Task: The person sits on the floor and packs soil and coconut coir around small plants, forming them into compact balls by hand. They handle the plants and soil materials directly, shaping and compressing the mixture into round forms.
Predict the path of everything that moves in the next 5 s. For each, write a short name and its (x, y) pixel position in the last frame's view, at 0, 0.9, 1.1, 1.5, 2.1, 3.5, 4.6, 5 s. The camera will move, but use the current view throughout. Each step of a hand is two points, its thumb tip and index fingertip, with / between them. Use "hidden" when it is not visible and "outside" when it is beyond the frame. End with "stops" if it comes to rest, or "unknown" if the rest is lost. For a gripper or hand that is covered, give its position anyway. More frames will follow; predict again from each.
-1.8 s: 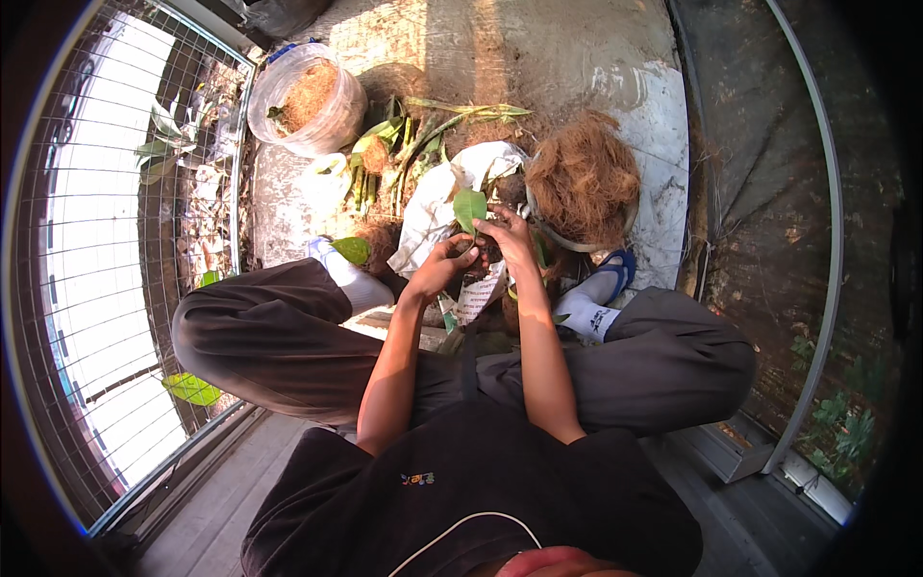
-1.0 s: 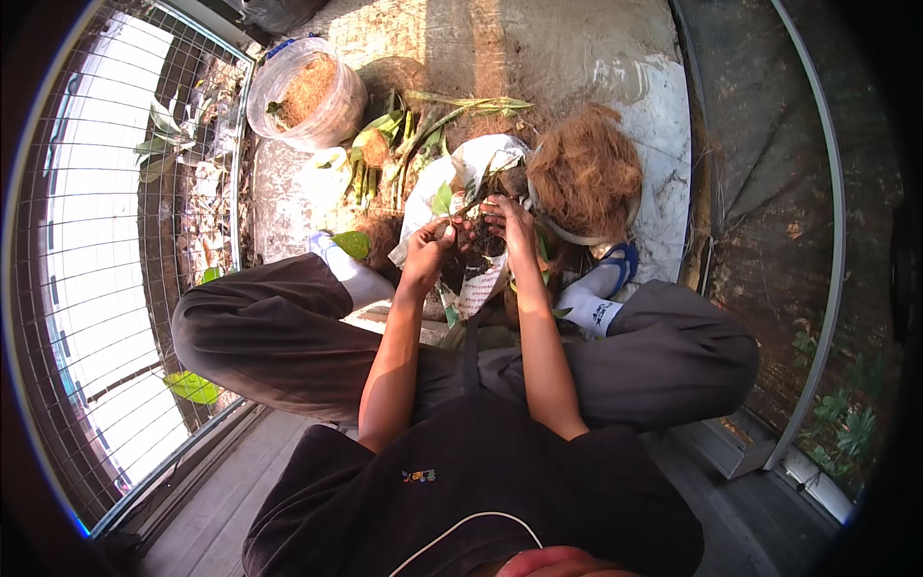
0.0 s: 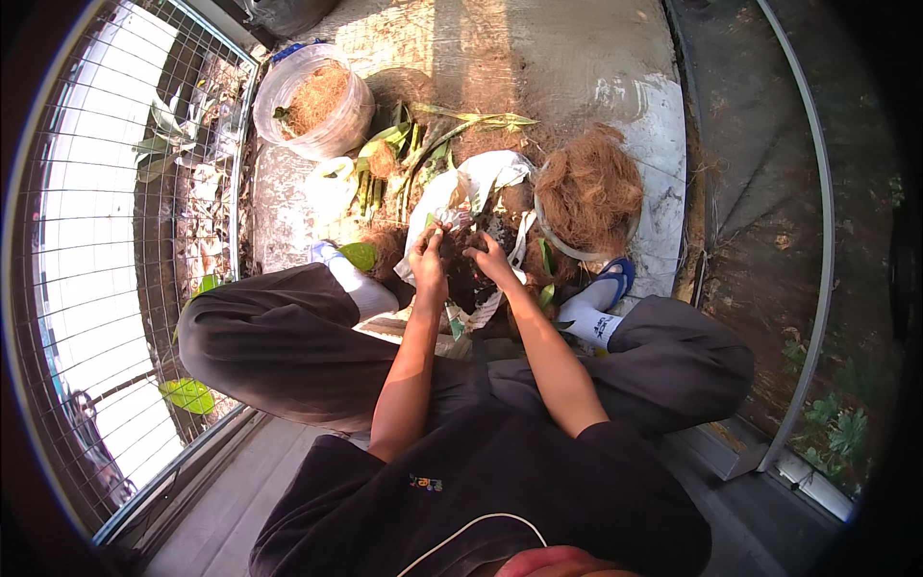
small leafy plant with soil ball: (437, 241) (486, 238) (484, 245) (471, 241) (468, 247) (452, 250) (445, 242) (442, 238)
left hand: (438, 231)/(437, 225) (494, 259)/(495, 241) (500, 264)/(502, 246) (476, 242)/(469, 228) (471, 243)/(475, 245) (412, 227)/(449, 231) (421, 219)/(436, 221) (417, 218)/(443, 221)
right hand: (467, 249)/(472, 237) (509, 230)/(489, 231) (507, 224)/(486, 231) (474, 236)/(459, 235) (477, 240)/(463, 241) (470, 231)/(456, 236) (486, 245)/(475, 242) (497, 229)/(484, 226)

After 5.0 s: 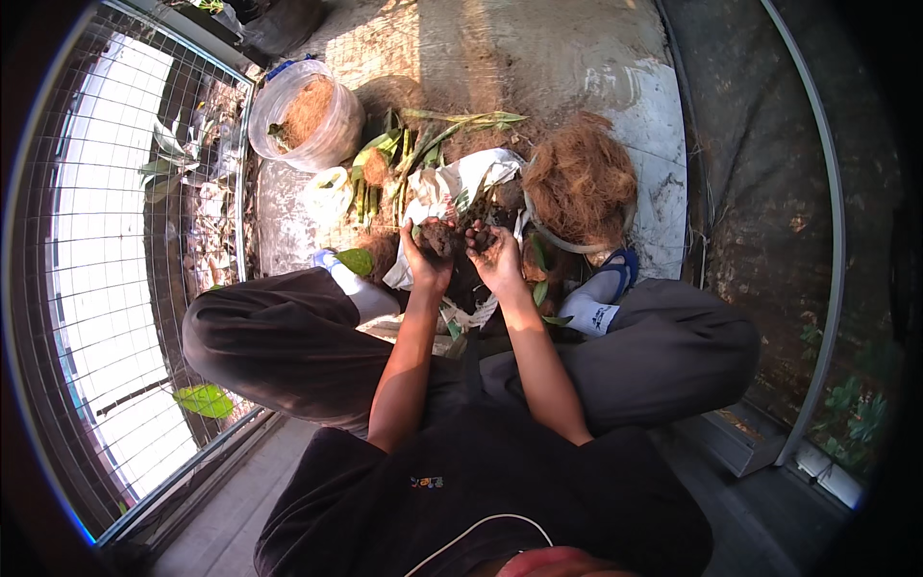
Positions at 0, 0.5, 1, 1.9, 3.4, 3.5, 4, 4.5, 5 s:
small leafy plant with soil ball: (434, 239) (451, 246) (439, 245) (411, 255) (410, 254) (411, 253) (415, 253) (429, 252) (431, 245)
left hand: (408, 221)/(433, 222) (425, 223)/(450, 220) (424, 225)/(443, 225) (413, 232)/(420, 236) (422, 233)/(423, 236) (424, 233)/(425, 236) (428, 234)/(431, 242) (440, 235)/(445, 239) (436, 227)/(442, 228)
right hand: (490, 227)/(477, 224) (483, 216)/(466, 213) (444, 253)/(443, 230) (455, 256)/(447, 235) (499, 274)/(506, 266) (500, 276)/(506, 269) (475, 309)/(457, 272) (466, 298)/(459, 282) (490, 228)/(491, 249)

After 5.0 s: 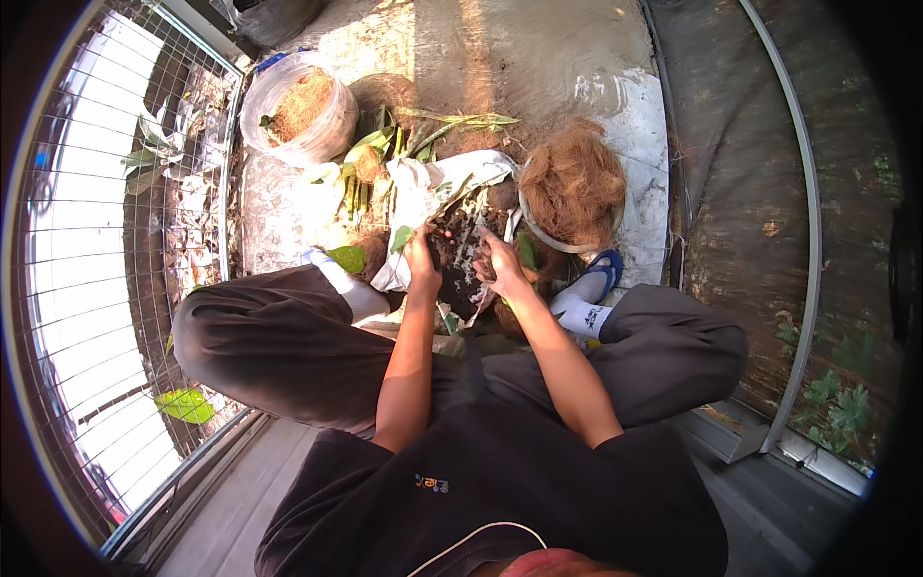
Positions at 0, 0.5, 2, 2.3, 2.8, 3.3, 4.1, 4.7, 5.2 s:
small leafy plant with soil ball: (424, 244) (431, 242) (460, 259) (459, 257) (456, 250) (454, 250) (461, 273) (463, 254) (462, 267)
left hand: (429, 226)/(434, 227) (439, 226)/(443, 225) (473, 250)/(469, 246) (477, 245)/(471, 250) (468, 241)/(463, 239) (477, 243)/(467, 241) (487, 259)/(482, 258) (477, 241)/(469, 230) (484, 253)/(486, 239)
right hand: (483, 227)/(484, 248) (490, 227)/(496, 255) (484, 233)/(464, 234) (482, 235)/(464, 234) (472, 236)/(457, 238) (472, 242)/(454, 242) (476, 245)/(462, 249) (478, 232)/(466, 231) (485, 239)/(470, 233)

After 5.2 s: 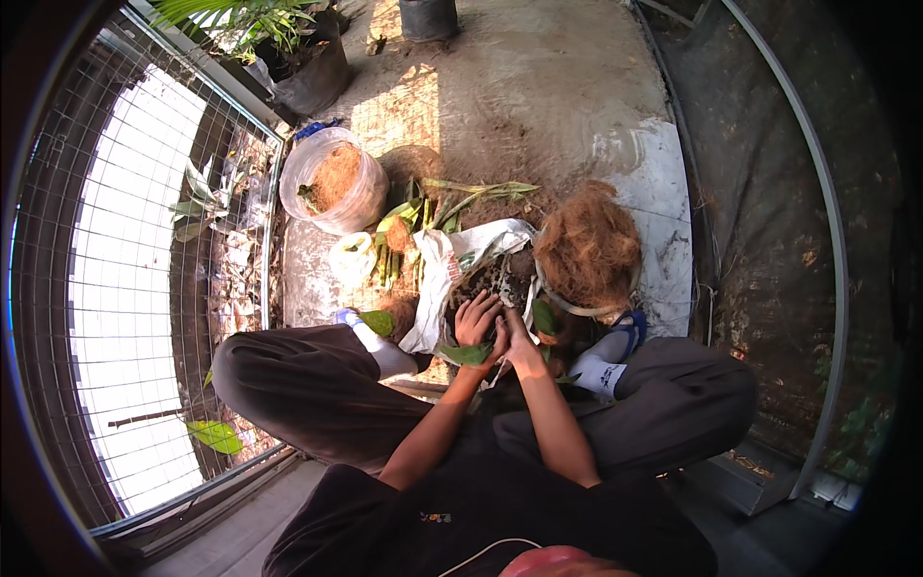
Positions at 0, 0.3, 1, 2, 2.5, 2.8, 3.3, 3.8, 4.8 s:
small leafy plant with soil ball: (483, 332) (483, 330) (484, 318) (467, 318) (479, 299) (435, 286) (414, 309) (420, 308) (445, 307)
left hand: (500, 319)/(502, 306) (496, 312)/(501, 304) (480, 302)/(484, 299) (469, 295)/(477, 301) (500, 298)/(491, 292) (456, 279)/(442, 278) (428, 297)/(417, 296) (437, 299)/(421, 301) (421, 296)/(451, 284)
right hand: (507, 305)/(494, 299) (505, 302)/(493, 302) (503, 304)/(487, 299) (484, 310)/(471, 296) (506, 295)/(498, 290) (499, 298)/(490, 298) (461, 352)/(453, 311) (478, 373)/(468, 362) (497, 302)/(493, 311)

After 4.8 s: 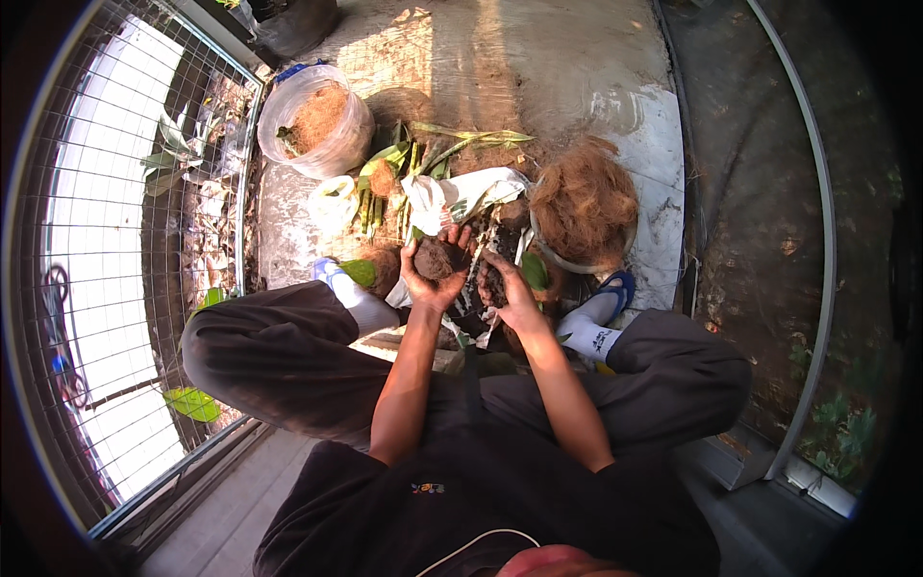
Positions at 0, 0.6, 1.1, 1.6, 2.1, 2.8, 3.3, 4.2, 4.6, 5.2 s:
small leafy plant with soil ball: (434, 257) (463, 267) (465, 269) (464, 277) (479, 264) (469, 269) (483, 261) (478, 265) stops
left hand: (408, 244)/(441, 233) (464, 259)/(478, 244) (485, 258)/(472, 254) (484, 264)/(476, 261) (497, 264)/(482, 255) (485, 266)/(475, 263) (494, 262)/(479, 244) (493, 261)/(478, 257) (483, 260)/(474, 254) (479, 260)/(474, 257)
right hand: (490, 253)/(485, 263) (520, 248)/(505, 251) (489, 257)/(471, 259) (482, 259)/(464, 260) (498, 254)/(480, 254) (499, 251)/(475, 247) (506, 246)/(482, 243) (497, 257)/(479, 253) (496, 251)/(478, 251) (496, 243)/(477, 256)

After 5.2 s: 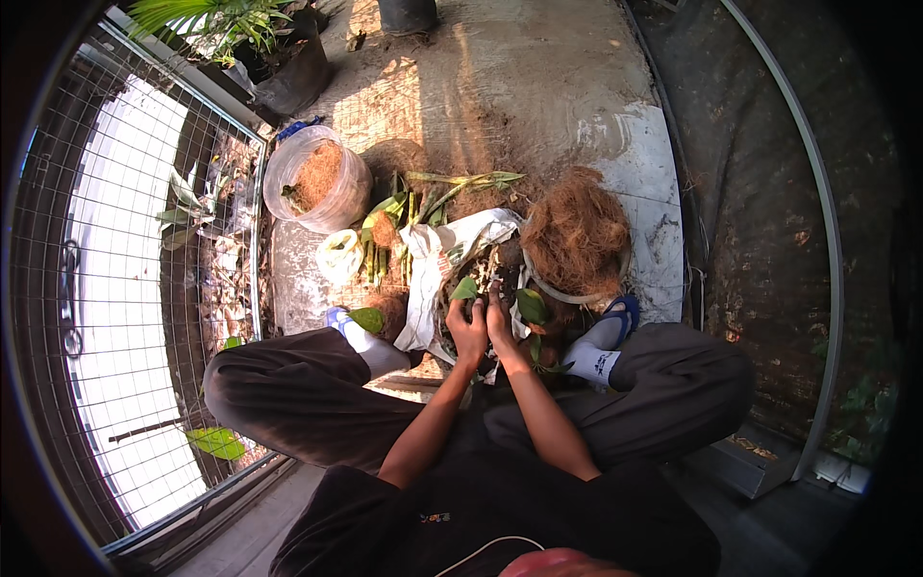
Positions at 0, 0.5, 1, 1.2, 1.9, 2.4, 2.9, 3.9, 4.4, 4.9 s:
small leafy plant with soil ball: (473, 306) (461, 309) (462, 313) (465, 312) (469, 307) (467, 305) (476, 308) (450, 303) (486, 300) (445, 304)
left hand: (478, 300)/(474, 297) (462, 301)/(460, 302) (474, 307)/(464, 297) (474, 308)/(463, 296) (473, 296)/(461, 292) (483, 303)/(469, 292) (497, 308)/(482, 295) (431, 289)/(449, 284) (504, 307)/(490, 293) (444, 286)/(452, 286)
right hand: (495, 282)/(479, 296) (481, 296)/(469, 295) (477, 302)/(468, 303) (476, 303)/(469, 303) (488, 294)/(475, 292) (487, 294)/(472, 297) (497, 289)/(479, 293) (488, 282)/(480, 286) (500, 285)/(479, 279) (496, 277)/(481, 277)

